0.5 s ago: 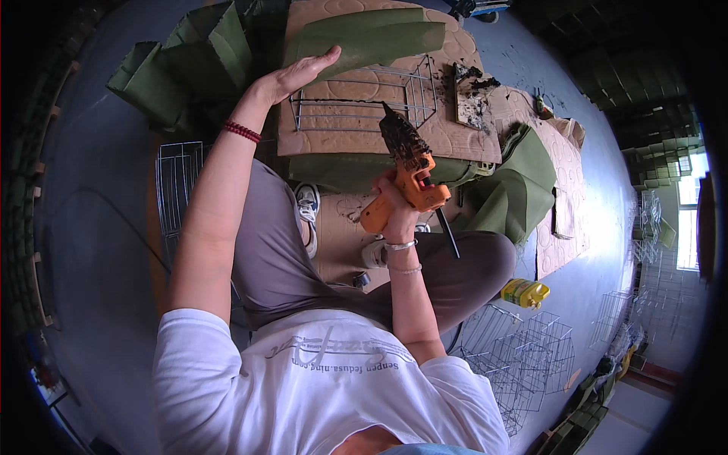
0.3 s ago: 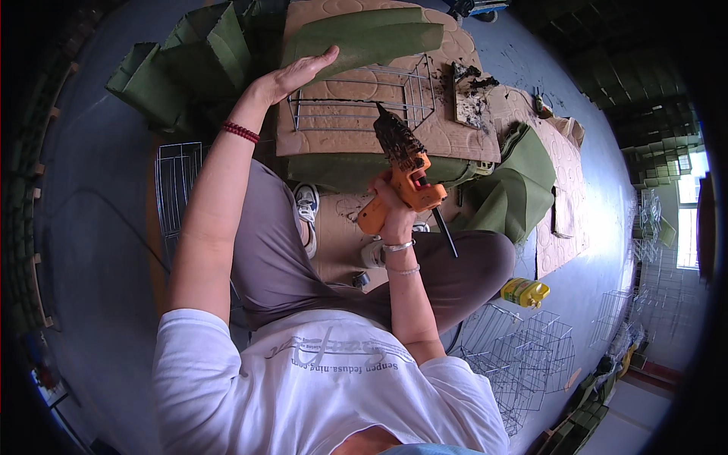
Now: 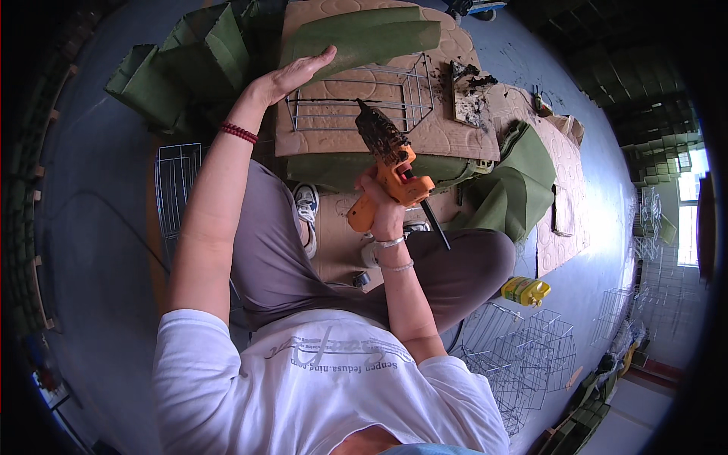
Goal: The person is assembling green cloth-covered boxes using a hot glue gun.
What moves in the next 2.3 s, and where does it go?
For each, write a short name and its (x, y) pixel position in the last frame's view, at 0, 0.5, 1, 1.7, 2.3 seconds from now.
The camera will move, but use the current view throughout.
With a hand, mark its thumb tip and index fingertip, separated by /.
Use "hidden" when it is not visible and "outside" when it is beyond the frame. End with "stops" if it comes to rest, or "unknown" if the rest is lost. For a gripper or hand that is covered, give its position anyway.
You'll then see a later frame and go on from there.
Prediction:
orange hot glue gun: (395, 168) (400, 171) (417, 177) (431, 179) (446, 181)
right hand: (366, 180)/(371, 172) (369, 182)/(375, 175) (388, 184)/(395, 176) (401, 183)/(410, 174) (416, 182)/(427, 172)

